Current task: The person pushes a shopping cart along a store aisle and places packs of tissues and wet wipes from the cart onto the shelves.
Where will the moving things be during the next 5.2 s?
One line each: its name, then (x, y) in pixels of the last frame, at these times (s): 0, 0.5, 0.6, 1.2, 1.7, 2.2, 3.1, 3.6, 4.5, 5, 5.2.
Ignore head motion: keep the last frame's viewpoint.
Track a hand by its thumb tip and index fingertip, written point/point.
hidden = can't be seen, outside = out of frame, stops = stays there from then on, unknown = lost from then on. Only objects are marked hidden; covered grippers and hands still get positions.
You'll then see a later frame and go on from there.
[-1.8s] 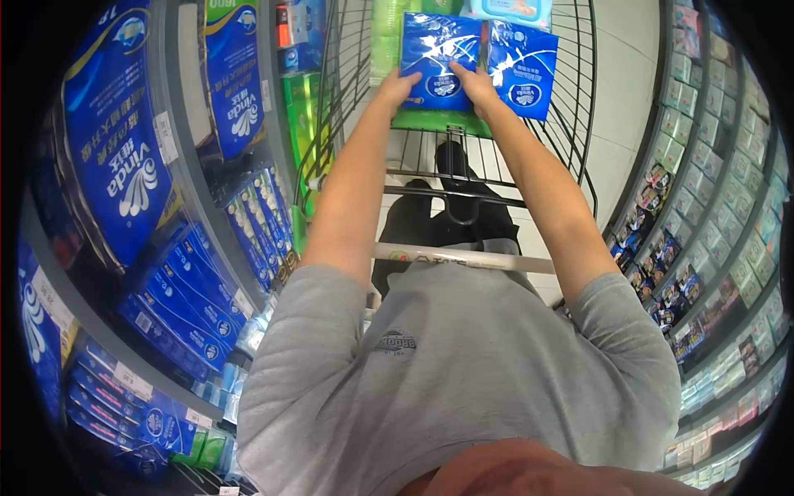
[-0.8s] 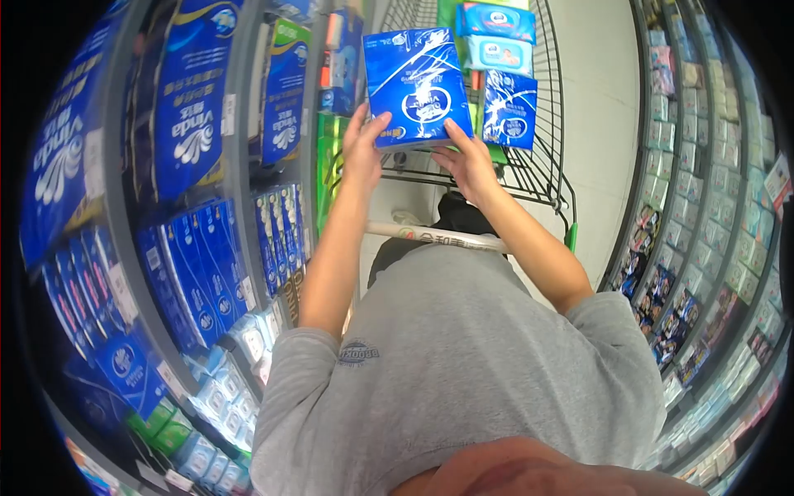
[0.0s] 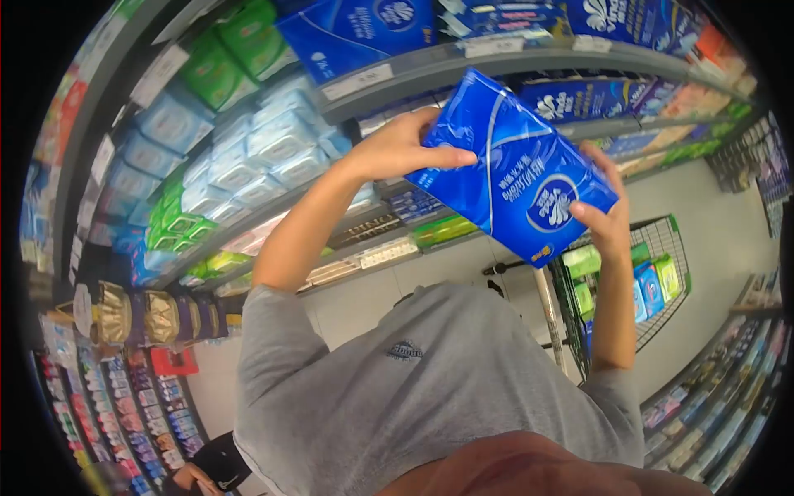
blue Vinda tissue multipack: (511, 167) (367, 5) outside outside outside outside outside outside outside stops
left hand: (468, 154)/(453, 118) (276, 22)/(298, 19) (272, 15)/(292, 18) (326, 22)/(311, 5) (298, 2)/(293, 2) (306, 4)/outside (315, 1)/outside (320, 4)/outside outside (296, 3)/outside (292, 7)/(277, 1)
right hand: (579, 204)/(591, 148) (459, 15)/outside outside outside outside outside outside outside outside outside outside

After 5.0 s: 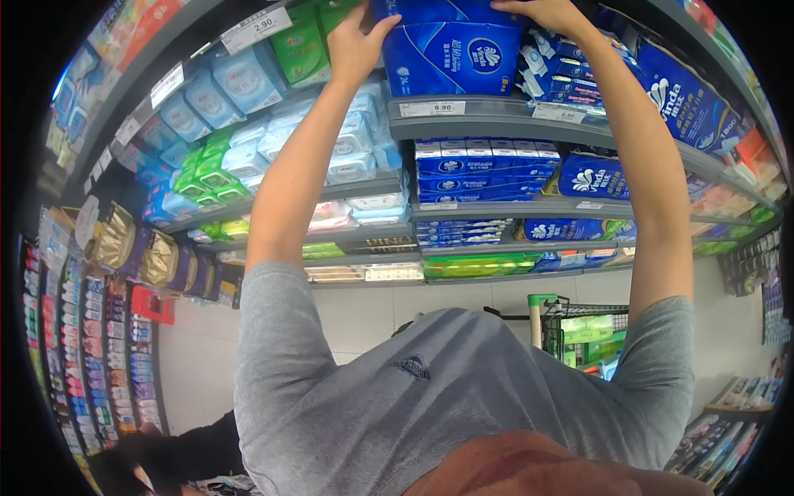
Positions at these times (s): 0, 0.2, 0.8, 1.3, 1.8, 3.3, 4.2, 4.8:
blue Vinda tissue multipack: (449, 9) (448, 4) outside stops
blue Vinda tissue multipack: hidden hidden hidden hidden hidden (610, 398) (625, 378) (678, 267)
white 2.90 price tag: (258, 27) (258, 27) (272, 19) (333, 2) stops
left hand: (400, 18)/(383, 4) (395, 20)/(382, 8) (280, 7)/outside (302, 31)/(295, 24) (386, 107)/(386, 103) (561, 384)/(563, 373) (592, 372)/(584, 361) (597, 288)/(590, 243)
right hand: (497, 7)/outside (501, 9)/outside outside (379, 2)/outside (419, 83)/(423, 69) (571, 404)/(572, 413) (583, 394)/(574, 400) (622, 299)/(620, 286)

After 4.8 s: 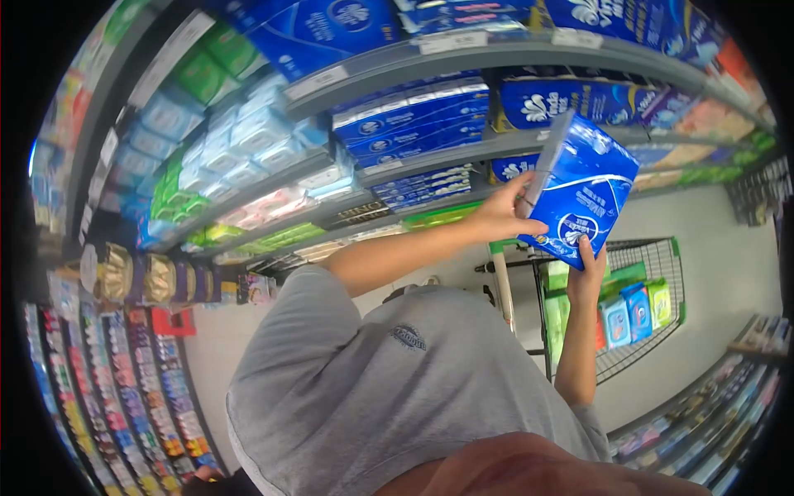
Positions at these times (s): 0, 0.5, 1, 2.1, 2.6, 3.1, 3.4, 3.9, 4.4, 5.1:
blue Vinda tissue multipack: (579, 188) (405, 166) (324, 100) (289, 62) (290, 66) (311, 46) (314, 33) (314, 40) (320, 40) (324, 42)
left hand: (544, 228)/(535, 176) (316, 134)/(344, 117) (247, 122)/(249, 102) (266, 80)/(255, 63) (280, 80)/(269, 62) (281, 68)/(261, 51) (281, 67)/(261, 48) (284, 70)/(264, 52) (292, 72)/(272, 58) (294, 73)/(275, 63)
right hand: (586, 238)/(587, 221) (460, 184)/(458, 136) (383, 95)/(400, 52) (354, 23)/outside (367, 19)/outside (367, 17)/outside (363, 16)/outside (376, 22)/outside (381, 25)/outside (414, 140)/(414, 126)

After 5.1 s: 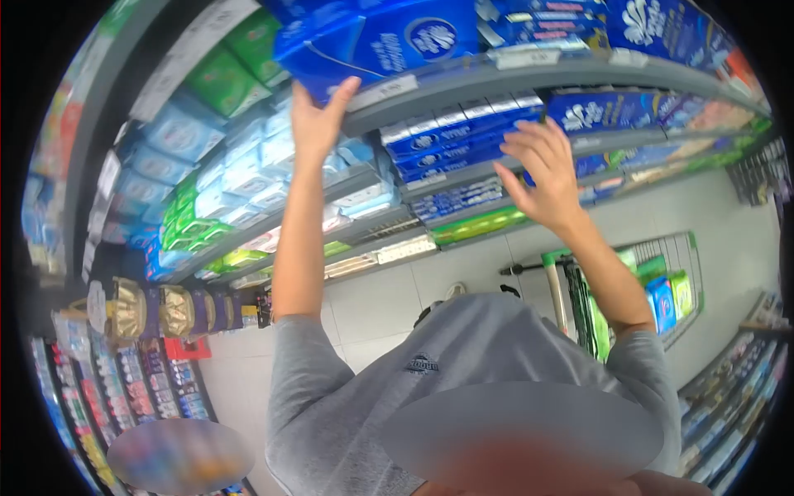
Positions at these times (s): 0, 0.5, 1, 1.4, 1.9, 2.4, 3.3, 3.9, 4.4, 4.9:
blue Vinda tissue multipack: (378, 45) (399, 47) stops
light blue baby wipes pack: (651, 310) (651, 310) (651, 310) (651, 310) (651, 310) (651, 310) (651, 310) (651, 310) (651, 310) (636, 330)
wire shopping cart with green trim: (627, 298) (627, 298) (632, 313) (635, 310) (631, 305) (631, 309) (612, 336) (622, 324) stops
left hand: (356, 80)/(324, 67) (415, 122)/(370, 98) (582, 293)/(589, 278) (570, 297)/(557, 289) (566, 290)/(556, 288) (555, 292)/(550, 289) (537, 321)/(525, 318) (604, 335)/(606, 327) (598, 339)/(598, 327) (613, 326)/(609, 312)
right hand: (505, 164)/(509, 150) (587, 300)/(591, 299) (584, 371)/(586, 377) (580, 389)/(569, 398) (579, 385)/(568, 395) (566, 385)/(556, 399) (553, 410)/(542, 418) (618, 391)/(620, 391) (625, 359)/(632, 353) (631, 342)/(644, 336)

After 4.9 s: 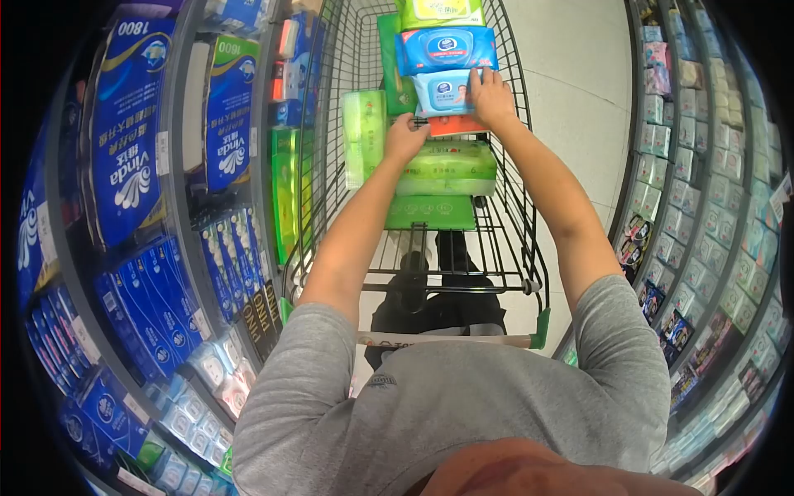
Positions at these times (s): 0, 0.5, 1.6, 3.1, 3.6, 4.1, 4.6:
light blue baby wipes pack: (449, 92) (448, 90) (363, 168) (265, 487) (286, 487) (275, 491) outside
left hand: (428, 126)/(411, 117) (428, 123)/(408, 115) (361, 180)/(351, 161) outside outside/(290, 493) outside outside
right hand: (477, 97)/(478, 71) (475, 101)/(472, 66) (414, 176)/(385, 124) outside/(244, 484) outside/(268, 484) outside/(257, 486) outside

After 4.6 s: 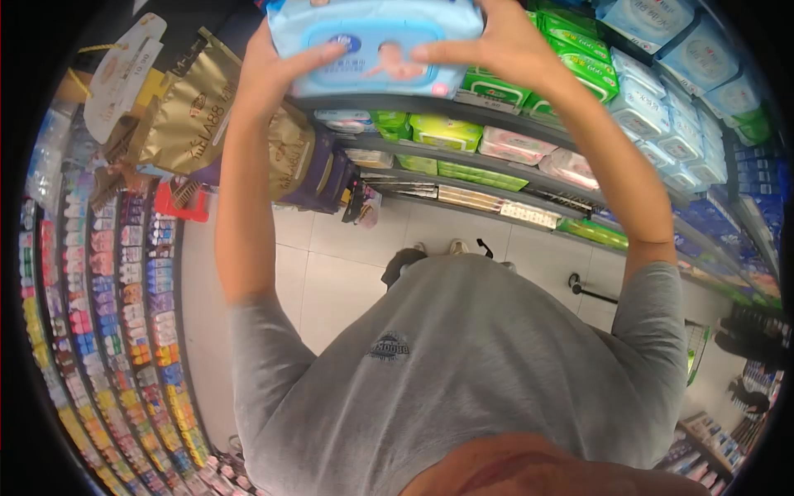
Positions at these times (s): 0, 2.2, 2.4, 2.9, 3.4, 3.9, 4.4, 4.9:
light blue baby wipes pack: (375, 47) hidden (406, 6) stops

